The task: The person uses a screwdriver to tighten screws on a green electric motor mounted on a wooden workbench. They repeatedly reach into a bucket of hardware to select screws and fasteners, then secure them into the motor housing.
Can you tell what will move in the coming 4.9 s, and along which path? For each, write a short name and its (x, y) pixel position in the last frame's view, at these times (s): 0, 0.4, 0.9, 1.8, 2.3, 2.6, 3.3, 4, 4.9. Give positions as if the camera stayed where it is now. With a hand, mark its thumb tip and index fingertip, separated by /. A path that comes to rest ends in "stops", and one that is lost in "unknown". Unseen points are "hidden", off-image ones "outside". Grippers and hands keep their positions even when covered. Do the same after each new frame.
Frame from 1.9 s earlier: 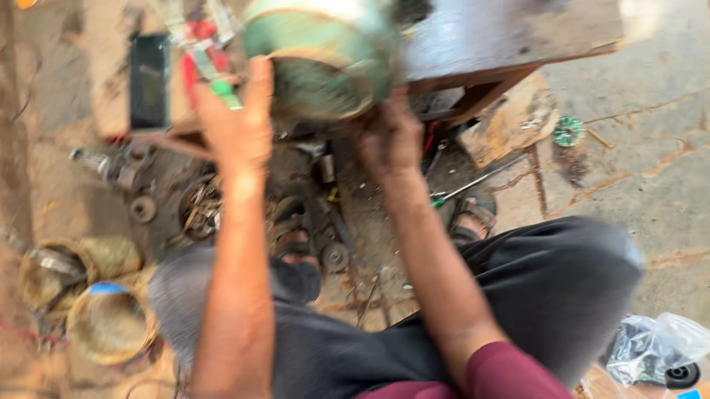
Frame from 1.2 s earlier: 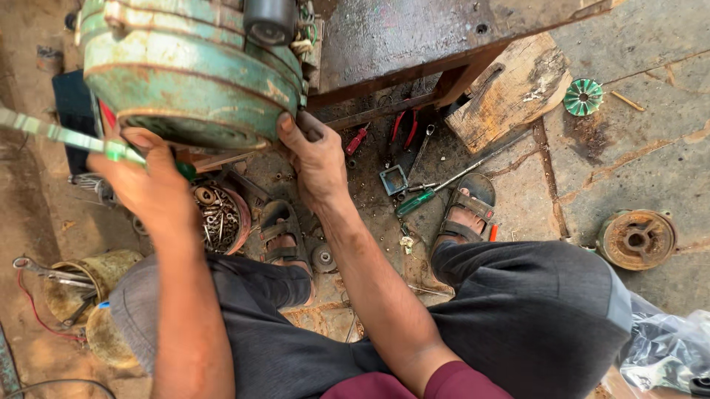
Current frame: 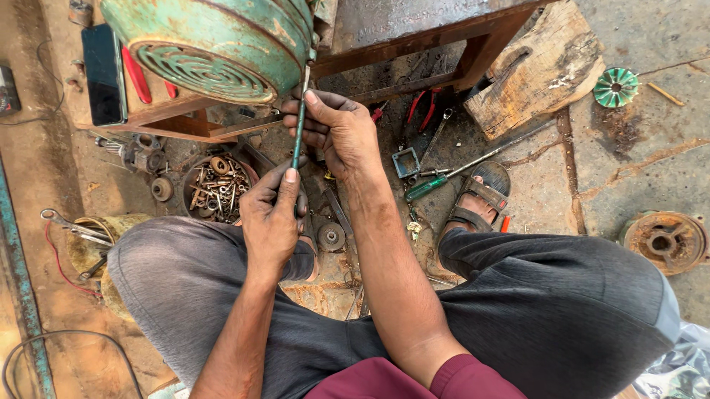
green screwdriver with sleeved shaft: (298, 139) (297, 140) (291, 139) (297, 157) (291, 157) (295, 153) (289, 147) (296, 148) (196, 176)
left hand: (293, 173)/(303, 159) (292, 171)/(303, 157) (292, 169)/(295, 158) (278, 169)/(304, 163) (287, 167)/(288, 160) (304, 173)/(285, 154) (287, 175)/(276, 152) (295, 162)/(308, 164) (206, 197)/(209, 191)

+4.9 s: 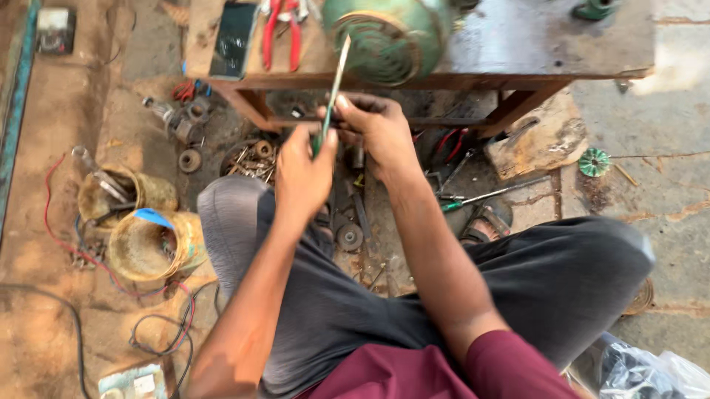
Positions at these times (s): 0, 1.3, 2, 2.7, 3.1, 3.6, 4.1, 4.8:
green screwdriver with sleeved shaft: (326, 120) (320, 91) (317, 88) (321, 86) (304, 82) (298, 74) (329, 67) (335, 59)
left hand: (331, 138)/(323, 138) (312, 95)/(322, 108) (309, 88)/(322, 97) (312, 86)/(323, 102) (299, 102)/(297, 93) (302, 84)/(294, 77) (335, 80)/(339, 82) (337, 64)/(340, 88)
right hand: (342, 102)/(334, 100) (332, 77)/(329, 83) (330, 73)/(328, 80) (329, 67)/(324, 74) (312, 73)/(311, 75) (306, 38)/(301, 47) (337, 30)/(330, 36) (351, 37)/(309, 46)

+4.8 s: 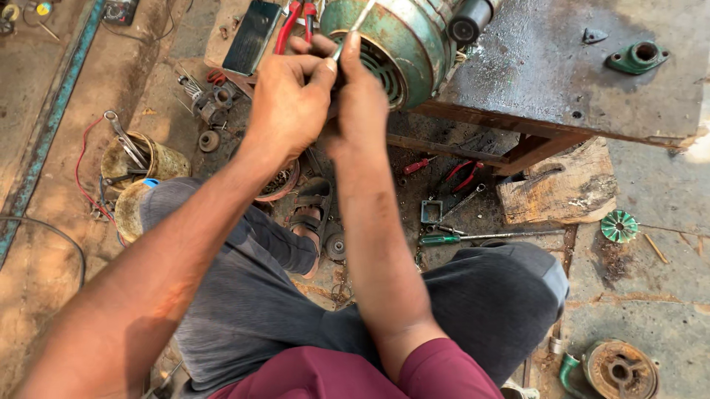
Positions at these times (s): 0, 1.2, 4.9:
green electric motor: (399, 42) (381, 32) (407, 3)
green screwdriver with sleeved shaft: (336, 55) (272, 7) (317, 18)
left hand: (332, 60)/(335, 85) (315, 8)/(296, 11) (371, 62)/(324, 44)
right hand: (357, 38)/(316, 39) (386, 80)/(451, 67) outside

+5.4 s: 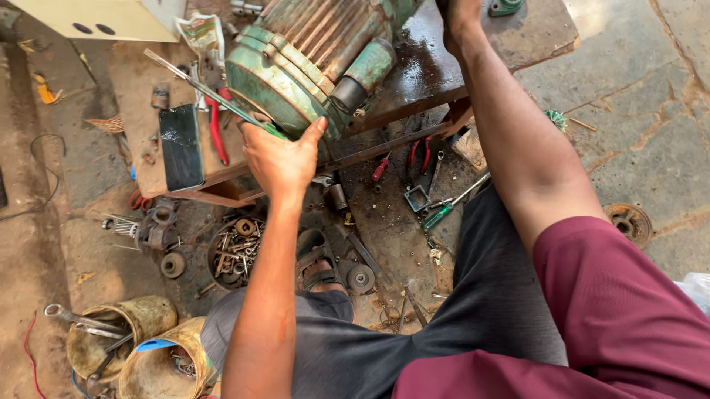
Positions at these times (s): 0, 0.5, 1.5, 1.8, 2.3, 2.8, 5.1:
green electric motor: (316, 61) (280, 99) (261, 90) stops
green screwdriver with sleeved shaft: (238, 112) (213, 109) (181, 135) (250, 153) (195, 163) (227, 175) hidden
blue-green square terminal box cover: (417, 198) (417, 198) (417, 198) (417, 198) (417, 198) (417, 198) (384, 176)
left hand: (321, 120)/(257, 113) (284, 112)/(206, 93) (228, 114)/(200, 124) (210, 128)/(187, 133) (201, 143)/(201, 154) (210, 142)/(224, 162) unknown

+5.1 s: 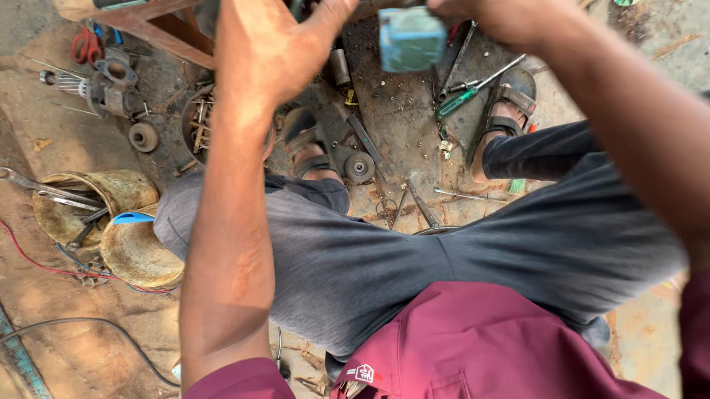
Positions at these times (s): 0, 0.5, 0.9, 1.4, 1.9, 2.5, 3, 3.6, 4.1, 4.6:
green screwdriver with sleeved shaft: hidden (364, 24) (357, 10) outside outside outside outside outside outside outside
blue-green square terminal box cover: (412, 39) (443, 43) (429, 12) outside outside outside outside outside outside outside
right hand: (434, 7)/(434, 13) outside outside (402, 11)/outside outside outside outside outside outside outside

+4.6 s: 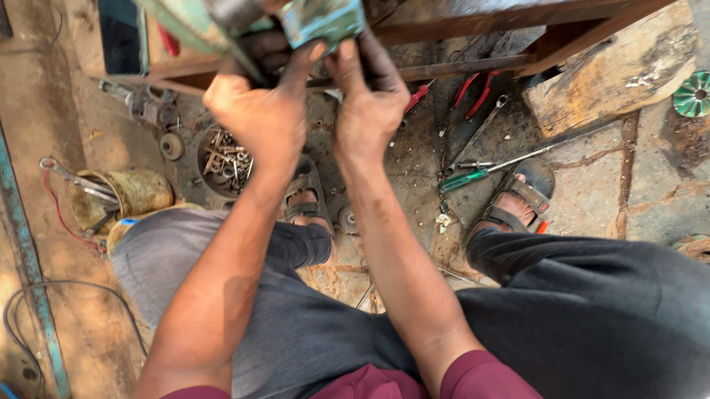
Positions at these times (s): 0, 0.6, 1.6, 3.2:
green screwdriver with sleeved shaft: (246, 63) (246, 51) (308, 151) (457, 197)
blue-green square terminal box cover: (322, 20) (302, 41) hidden hidden
left hand: (311, 42)/(291, 43) (286, 36)/(272, 47) (271, 77)/(284, 79) (145, 129)/(145, 110)
right hand: (347, 46)/(357, 21) (331, 17)/(330, 20) (403, 208)/(417, 189) (457, 211)/(455, 206)

